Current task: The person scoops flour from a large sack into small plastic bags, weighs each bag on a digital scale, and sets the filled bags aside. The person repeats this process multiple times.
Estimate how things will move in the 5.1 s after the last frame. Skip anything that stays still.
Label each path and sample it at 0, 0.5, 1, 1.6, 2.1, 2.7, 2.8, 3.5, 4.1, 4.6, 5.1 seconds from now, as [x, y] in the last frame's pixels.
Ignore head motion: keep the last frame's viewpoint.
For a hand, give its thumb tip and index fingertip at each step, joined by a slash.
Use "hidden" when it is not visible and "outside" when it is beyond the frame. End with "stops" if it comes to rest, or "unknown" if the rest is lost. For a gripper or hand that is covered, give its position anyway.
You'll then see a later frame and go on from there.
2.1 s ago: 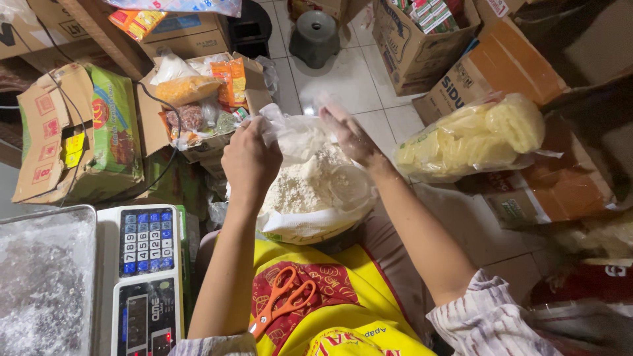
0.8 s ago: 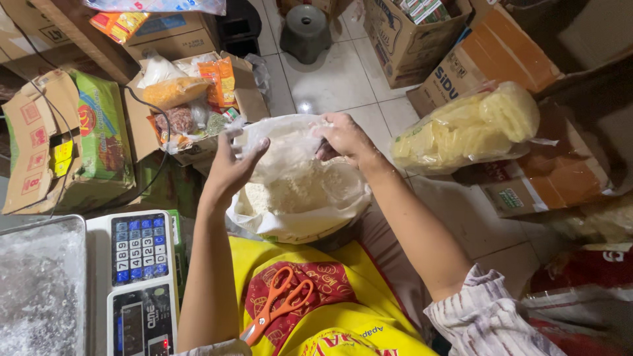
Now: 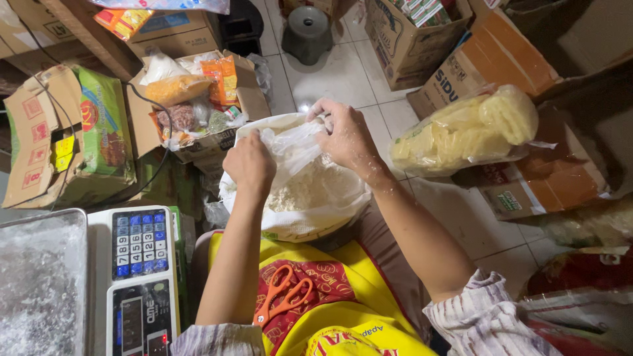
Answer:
empty clear plastic bag: [293, 150] [295, 154] [298, 149] [307, 146] [188, 141] hidden hidden hidden hidden hidden hidden
plastic bag of flour: [162, 68] [162, 68] [162, 68] [162, 68] [162, 68] [149, 55] [152, 55] [150, 48] [191, 112] [282, 188] [296, 160]
left hand: [260, 150]/[256, 139] [284, 165]/[268, 157] [276, 159]/[265, 134] [266, 130]/[254, 115] [163, 170]/[149, 162] [201, 172]/[189, 166] [200, 173]/[187, 167] [184, 168]/[176, 164] [191, 145]/[166, 124] [255, 213]/[268, 189] [298, 168]/[282, 146]
right hand: [321, 133]/[314, 120] [315, 127]/[309, 111] [323, 121]/[311, 107] [339, 95]/[325, 95] [211, 119]/[215, 102] [164, 54]/[164, 42] [161, 57]/[163, 38] [159, 49]/[163, 37] [202, 71]/[204, 77] [332, 154]/[324, 145] [308, 159]/[296, 147]

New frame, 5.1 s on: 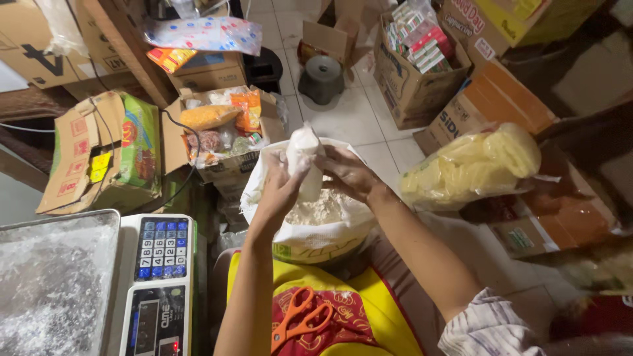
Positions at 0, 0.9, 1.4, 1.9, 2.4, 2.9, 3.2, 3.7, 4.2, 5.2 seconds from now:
left hand: [307, 164]/[294, 150] [313, 170]/[286, 162] [309, 170]/[291, 154] [304, 175]/[282, 147] [311, 179]/[293, 170] [317, 187]/[306, 187] [318, 190]/[310, 193] [320, 193]/[312, 194] [303, 183]/[297, 170] [296, 177]/[300, 168]
right hand: [315, 158]/[305, 152] [304, 164]/[315, 148] [301, 158]/[306, 146] [298, 141]/[312, 139] [288, 147]/[310, 147] [295, 146]/[309, 142] [296, 143]/[309, 140] [294, 137]/[308, 135] [320, 132]/[317, 137] [322, 157]/[326, 140]

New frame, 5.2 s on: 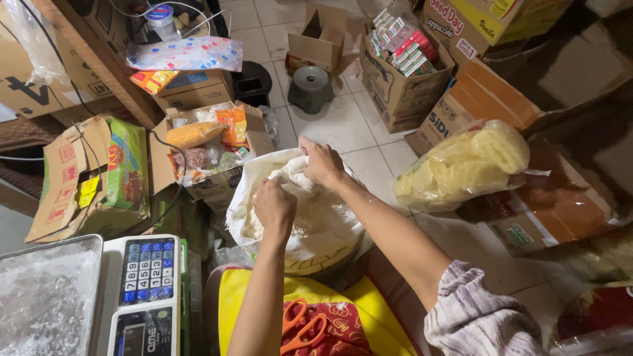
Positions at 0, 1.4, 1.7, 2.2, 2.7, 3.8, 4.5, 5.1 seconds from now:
plastic bag of flour: [296, 176] [292, 171] [295, 171] [304, 173] [312, 172] [301, 176] [303, 177] [298, 175]
left hand: [279, 189]/[283, 181] [273, 180]/[267, 166] [277, 182]/[271, 164] [297, 163]/[298, 160] [311, 168]/[310, 157] [274, 175]/[284, 168] [282, 181]/[287, 165] [276, 180]/[281, 163]
right hand: [305, 169]/[307, 152] [318, 154]/[303, 157] [309, 163]/[305, 159] [316, 160]/[321, 150] [325, 164]/[318, 160] [313, 162]/[314, 153] [312, 168]/[314, 158] [306, 171]/[307, 150]

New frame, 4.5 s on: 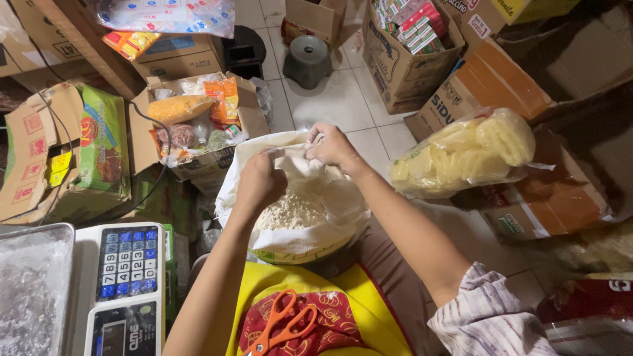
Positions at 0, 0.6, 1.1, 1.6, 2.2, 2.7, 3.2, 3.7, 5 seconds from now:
plastic bag of flour: [298, 165] [292, 164] [294, 160] [290, 157] [282, 153] [285, 152] [281, 151] [280, 149] [290, 148]
left hand: [275, 170]/[281, 152] [268, 170]/[275, 150] [273, 175]/[283, 154] [269, 169]/[272, 152] [262, 163]/[266, 144] [271, 162]/[279, 134] [262, 161]/[266, 138] [247, 164]/[264, 140] [272, 149]/[268, 152]
right hand: [308, 154]/[311, 142] [302, 159]/[303, 135] [302, 149]/[308, 136] [304, 158]/[302, 133] [295, 154]/[296, 138] [299, 152]/[301, 143] [300, 141]/[294, 136] [305, 142]/[306, 129] [294, 153]/[301, 136]

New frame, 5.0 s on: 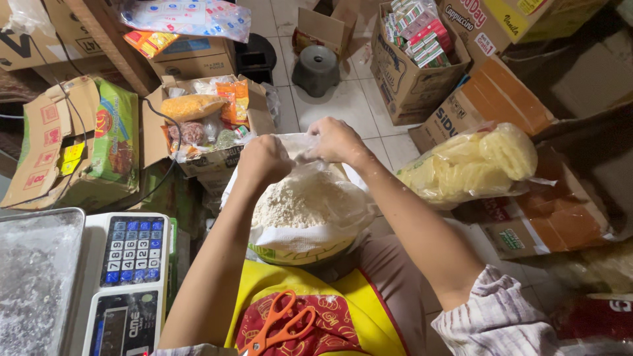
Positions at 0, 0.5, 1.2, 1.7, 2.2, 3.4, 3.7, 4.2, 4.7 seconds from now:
plastic bag of flour: [302, 153] [306, 160] [307, 149] [306, 155] [308, 160] [310, 146] [280, 121] [205, 146] [225, 184]
left hand: [284, 154]/[279, 156] [276, 166]/[279, 158] [307, 156]/[287, 155] [289, 155]/[285, 154] [290, 166]/[302, 148] [295, 162]/[292, 143] [223, 159]/[210, 134] [165, 170]/[170, 163] [203, 186]/[204, 182]
right hand: [305, 158]/[312, 142] [327, 150]/[324, 137] [300, 136]/[299, 133] [312, 151]/[301, 149] [322, 167]/[323, 157] [320, 154]/[321, 151] [292, 142]/[288, 139] [219, 145]/[222, 141] [213, 86]/[210, 84]

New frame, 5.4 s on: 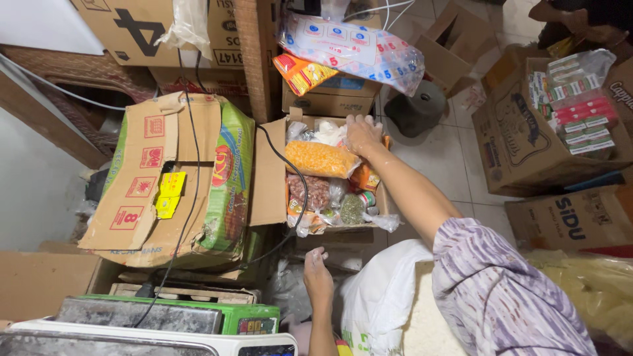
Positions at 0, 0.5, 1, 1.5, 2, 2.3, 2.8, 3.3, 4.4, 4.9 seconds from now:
small knotted flour bag: [331, 133] [343, 116] [403, 327] outside outside outside outside hidden outside outside
left hand: [317, 254]/[322, 249] [317, 253]/[322, 247] outside/[362, 308] outside outside outside outside outside outside outside
right hand: [348, 138]/[349, 125] [355, 117]/[355, 111] [440, 305]/[431, 292] outside outside outside outside outside outside outside

